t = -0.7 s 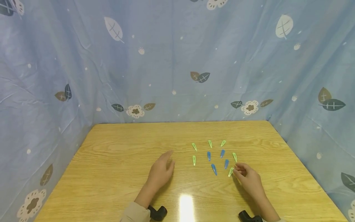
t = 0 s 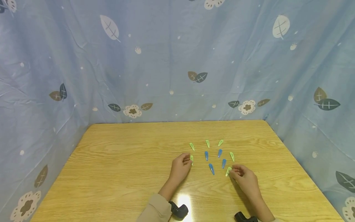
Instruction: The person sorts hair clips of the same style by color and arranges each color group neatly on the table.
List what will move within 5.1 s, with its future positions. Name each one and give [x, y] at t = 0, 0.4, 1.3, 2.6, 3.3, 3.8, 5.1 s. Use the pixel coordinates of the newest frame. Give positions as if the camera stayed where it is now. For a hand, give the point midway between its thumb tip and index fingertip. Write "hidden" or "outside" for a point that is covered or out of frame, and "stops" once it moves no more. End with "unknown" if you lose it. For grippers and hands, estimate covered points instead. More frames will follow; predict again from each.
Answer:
green snap hair clip: [191, 159] [192, 159] [191, 158] [188, 158] [165, 153] [159, 151] [157, 150]
left hand: [192, 159] [192, 158] [192, 160] [189, 158] [165, 153] [158, 151] [157, 151]

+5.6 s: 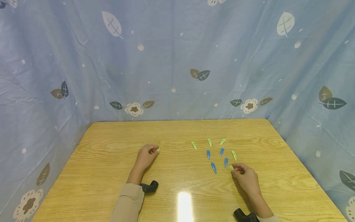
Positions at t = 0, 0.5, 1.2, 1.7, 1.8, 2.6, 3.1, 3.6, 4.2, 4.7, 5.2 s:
green snap hair clip: [232, 169] [231, 167] [209, 160] [188, 154] [184, 154] [164, 151] stops
right hand: [234, 170] [234, 168] [211, 159] [190, 153] [186, 152] [165, 150] [164, 149] [162, 150] [165, 150] [176, 150] [206, 147]

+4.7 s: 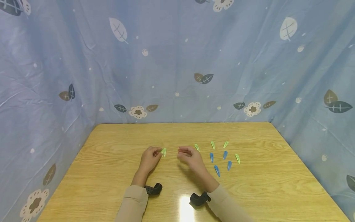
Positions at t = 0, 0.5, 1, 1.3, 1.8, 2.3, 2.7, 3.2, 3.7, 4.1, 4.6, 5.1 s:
green snap hair clip: [237, 158] [237, 158] [237, 158] [237, 158] [236, 157] [237, 157] [238, 156] [239, 156] [238, 155] [235, 153] [221, 152] [197, 149]
right hand: [179, 152] [209, 149] [235, 151] [242, 152] [240, 156] [240, 157] [240, 157] [242, 155] [241, 154] [238, 152] [223, 150] [200, 148]

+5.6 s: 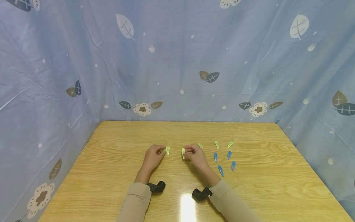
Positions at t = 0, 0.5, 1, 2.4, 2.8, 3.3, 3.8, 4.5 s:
green snap hair clip: [184, 153] [173, 152] stops
right hand: [185, 152] [174, 150] [172, 150] [172, 149] [180, 147] [197, 144] [203, 144] [202, 147]

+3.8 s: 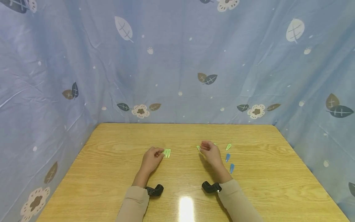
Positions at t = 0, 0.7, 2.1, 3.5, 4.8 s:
green snap hair clip: [199, 149] [198, 149] [188, 152] [173, 153] [172, 154]
right hand: [202, 147] [201, 149] [189, 152] [174, 154] [174, 153]

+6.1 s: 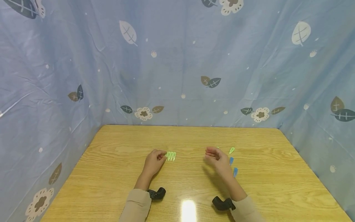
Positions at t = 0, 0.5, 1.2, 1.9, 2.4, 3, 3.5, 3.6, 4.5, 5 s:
green snap hair clip: [231, 150] [231, 150] [231, 150] [232, 149] [233, 149] [234, 149] [233, 151] [230, 151] [196, 150] [185, 154]
right hand: [207, 153] [230, 153] [237, 151] [235, 151] [236, 150] [237, 148] [235, 149] [232, 149] [197, 150] [186, 153]

